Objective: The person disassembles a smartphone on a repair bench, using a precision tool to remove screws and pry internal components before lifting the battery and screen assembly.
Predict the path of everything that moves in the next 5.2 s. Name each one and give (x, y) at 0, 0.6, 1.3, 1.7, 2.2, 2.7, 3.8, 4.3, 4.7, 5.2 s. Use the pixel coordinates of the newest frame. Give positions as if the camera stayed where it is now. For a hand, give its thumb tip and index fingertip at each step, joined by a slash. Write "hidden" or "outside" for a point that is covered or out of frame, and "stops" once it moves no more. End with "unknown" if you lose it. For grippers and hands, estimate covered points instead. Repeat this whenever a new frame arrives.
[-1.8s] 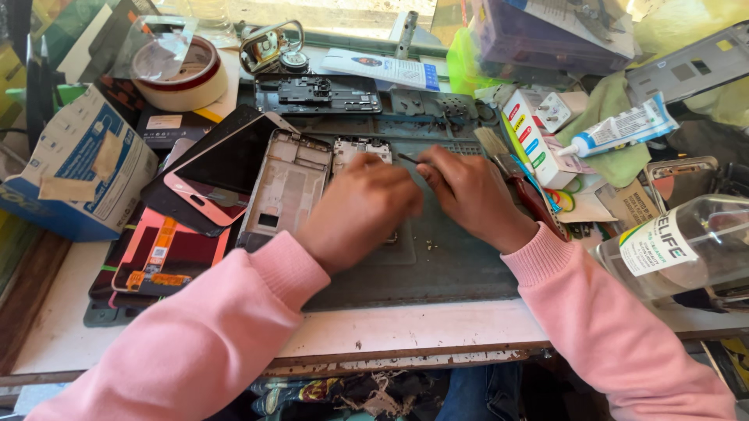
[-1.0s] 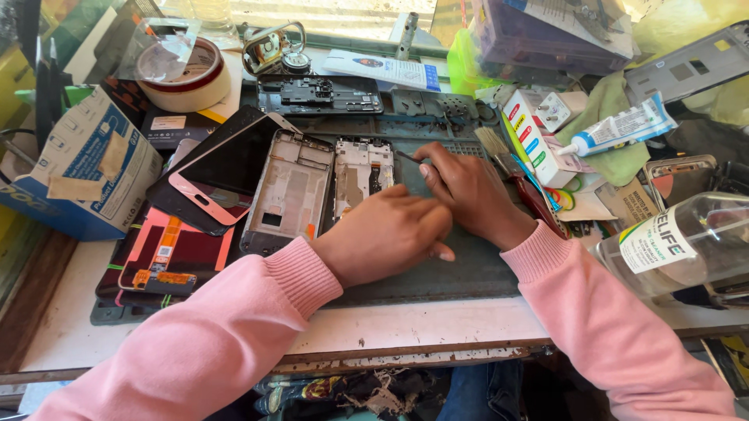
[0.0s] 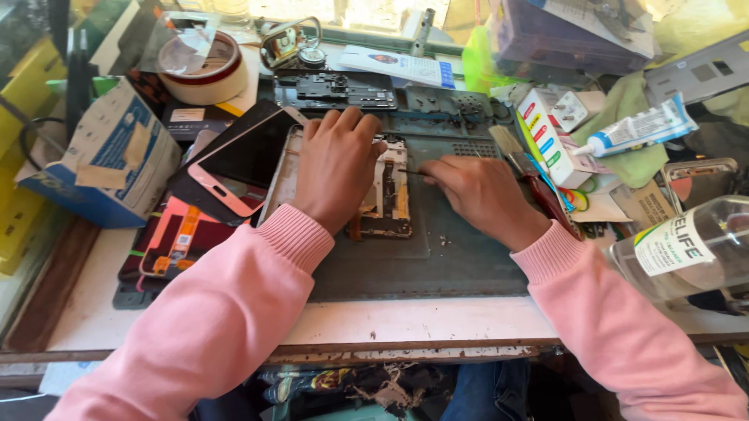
thin black precision tool: (418, 173) (412, 180) (417, 178) (412, 192) (411, 196) (409, 196) (411, 200) (410, 198) (409, 204) (419, 194)
left hand: (381, 145)/(374, 134) (371, 162)/(360, 152) (387, 183)/(385, 183) (383, 196)/(378, 173) (394, 233)/(372, 193) (394, 232)/(374, 191) (395, 230)/(373, 193) (394, 232)/(373, 193) (393, 229)/(373, 197) (398, 224)/(379, 189)
right hand: (432, 181)/(426, 171) (423, 186)/(432, 184) (433, 182)/(437, 178) (428, 198)/(433, 194) (428, 203)/(428, 198) (433, 201)/(428, 196) (435, 206)/(428, 203) (435, 203)/(428, 201) (437, 208)/(426, 205) (438, 202)/(438, 193)

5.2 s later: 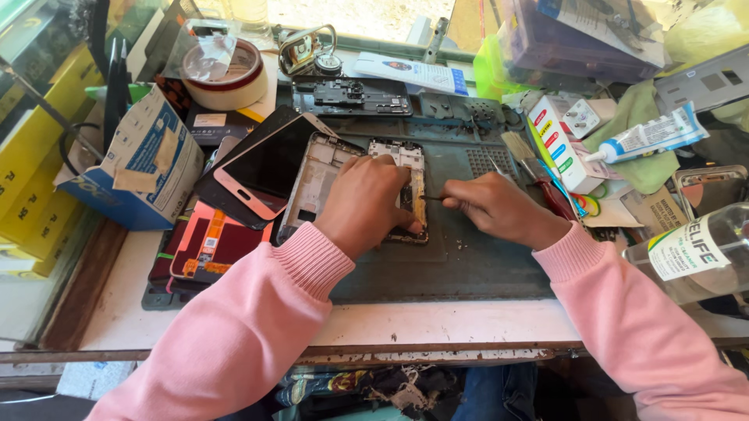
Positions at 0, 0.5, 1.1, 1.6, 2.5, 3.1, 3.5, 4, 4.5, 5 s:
thin black precision tool: (437, 198) (439, 184) (470, 143) (434, 198) (423, 206) (425, 199) (423, 201) (420, 205) (420, 210) (424, 201)
left hand: (417, 227)/(398, 193) (416, 177)/(415, 180) (458, 238)/(452, 214) (397, 183)/(386, 168) (400, 191)/(387, 165) (398, 196)/(389, 167) (417, 180)/(390, 163) (416, 245)/(409, 169) stops
right hand: (455, 206)/(455, 197) (460, 193)/(453, 183) (473, 152)/(482, 156) (445, 200)/(467, 201) (431, 209)/(457, 208) (434, 204)/(457, 202) (432, 204)/(458, 206) (430, 210)/(455, 209) (432, 213)/(453, 212) (435, 205)/(456, 206)

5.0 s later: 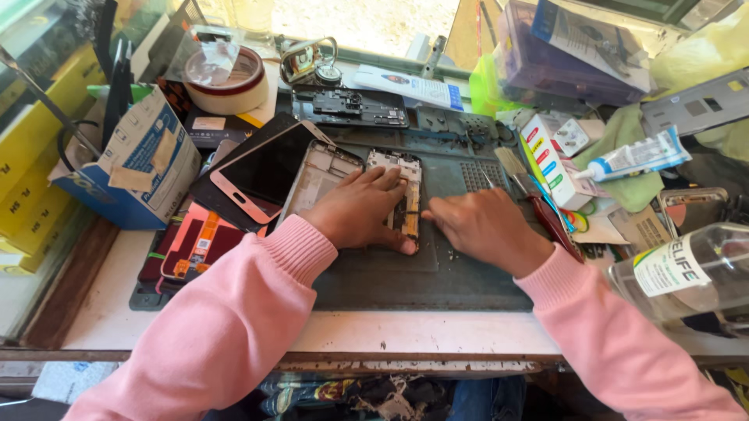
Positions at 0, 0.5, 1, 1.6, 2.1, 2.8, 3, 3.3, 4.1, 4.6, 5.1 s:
thin black precision tool: (418, 213) (414, 223) (415, 216) (416, 207) (415, 207) (424, 215) (429, 208) (431, 200) (444, 190) (446, 181) (448, 172)
left hand: (412, 254)/(404, 180) (411, 254)/(403, 184) (412, 253)/(405, 183) (413, 254)/(405, 182) (412, 257)/(405, 182) (417, 234)/(407, 183) (417, 209)/(411, 181) (419, 192)/(405, 188) (373, 159)/(377, 155) (461, 261)/(452, 242) (454, 239)/(457, 225)
right hand: (429, 217)/(449, 219) (424, 229)/(442, 226) (428, 219)/(447, 218) (432, 212)/(441, 211) (429, 212)/(440, 210) (438, 222)/(448, 217) (444, 214)/(447, 212) (436, 207)/(452, 208) (449, 194)/(470, 205) (438, 192)/(455, 202) (440, 183)/(457, 202)

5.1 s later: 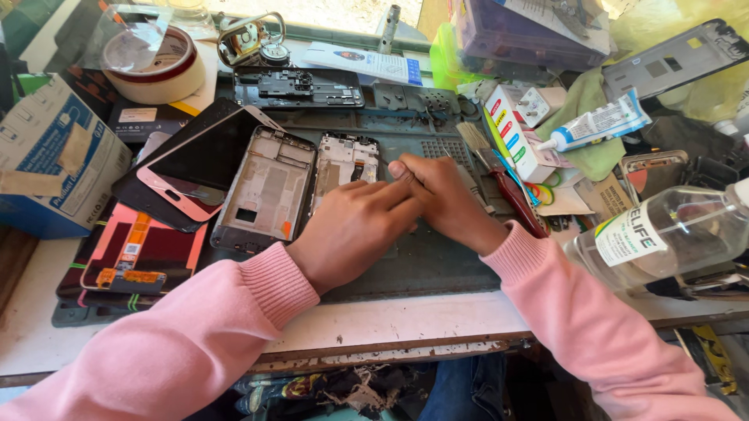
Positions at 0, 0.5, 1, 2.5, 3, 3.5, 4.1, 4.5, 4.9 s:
thin black precision tool: (398, 153) (398, 142) (392, 167) (387, 176) (416, 133) (403, 152) (401, 151) (400, 154) (398, 158)
grey phone housing frame: (267, 191) (267, 191) (267, 191) (267, 191) (267, 191) (267, 191) (273, 184) (293, 175) (292, 157)
left hand: (406, 225)/(407, 210) (416, 229)/(411, 229) (367, 144)/(351, 152) (377, 176)/(368, 177) (388, 235)/(398, 233) (385, 154)/(359, 95) (343, 116)/(307, 83) (284, 68)/(313, 75) (303, 76)/(328, 80)
right hand: (390, 165)/(412, 184) (409, 149)/(419, 178) (418, 181)/(402, 166) (392, 182)/(409, 184) (423, 141)/(430, 142) (416, 159)/(419, 158) (409, 158)/(427, 164) (408, 161)/(424, 166) (406, 166)/(427, 171)

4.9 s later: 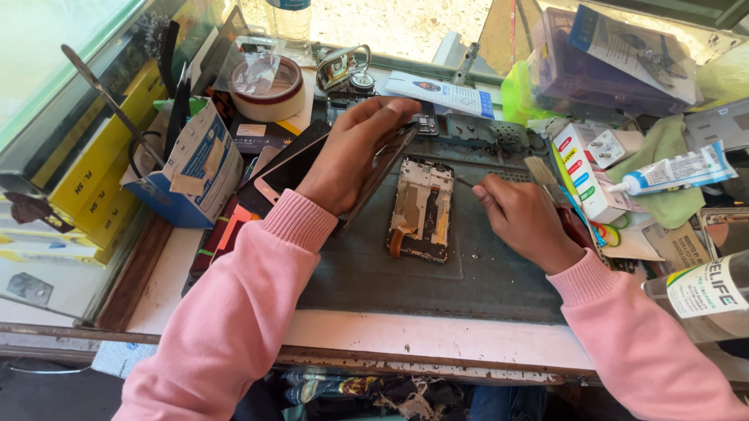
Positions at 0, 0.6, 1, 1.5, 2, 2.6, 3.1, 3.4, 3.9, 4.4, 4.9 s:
thin black precision tool: (467, 182) (464, 188) (465, 191) hidden hidden hidden (465, 186) (481, 185) (504, 184) (521, 184) (512, 185)
grey phone housing frame: (380, 173) (382, 203) (379, 195) (422, 220) (431, 235) (434, 237) (446, 223) (451, 217) (455, 200) stops
left hand: (397, 106)/(415, 110) (427, 129)/(438, 113) (399, 111)/(437, 117) (329, 67)/(388, 100) (399, 239)/(407, 155) (388, 246)/(418, 177) (405, 233)/(447, 151) (407, 229)/(458, 144) (429, 211)/(447, 111) (436, 206)/(448, 109) (450, 191)/(425, 156)
right hand: (475, 190)/(493, 197) (472, 196)/(488, 200) (472, 197)/(488, 203) (469, 200)/(487, 203) (471, 199)/(486, 203) (446, 235)/(465, 201) (458, 228)/(470, 189) (461, 223)/(480, 185) (465, 216)/(489, 174) (475, 211)/(495, 169) (471, 213)/(482, 182)

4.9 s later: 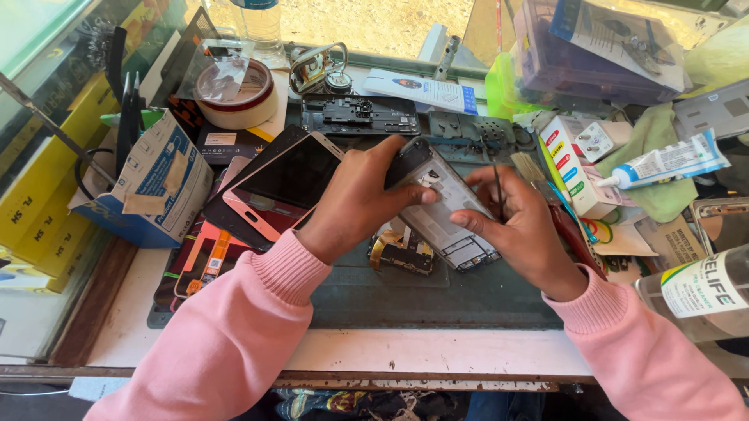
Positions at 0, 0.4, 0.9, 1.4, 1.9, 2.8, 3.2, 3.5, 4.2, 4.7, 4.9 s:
thin black precision tool: (499, 187) hidden hidden hidden hidden (435, 221) (427, 222) (428, 221) (428, 219) (431, 214) (429, 220)
opened phone screen assembly with orange flex cable: (404, 240) (404, 240) (404, 240) (404, 240) (404, 240) (411, 220) stops
grey phone housing frame: (445, 203) (419, 181) (419, 204) (413, 194) (464, 197) (306, 186) stops
left hand: (433, 197)/(406, 160) (475, 328)/(488, 203) (455, 359)/(496, 209) (478, 346)/(517, 207) (424, 223)/(447, 113) (414, 190)/(406, 152) stops
right hand: (457, 218)/(467, 185) (478, 221)/(462, 212) (464, 231)/(460, 215) (478, 216)/(467, 188) (535, 170)/(496, 176) (446, 222)/(453, 220) (454, 227)/(446, 223) (452, 226)/(445, 221) (453, 223)/(440, 215) (457, 218)/(442, 210) (455, 224)/(445, 218)

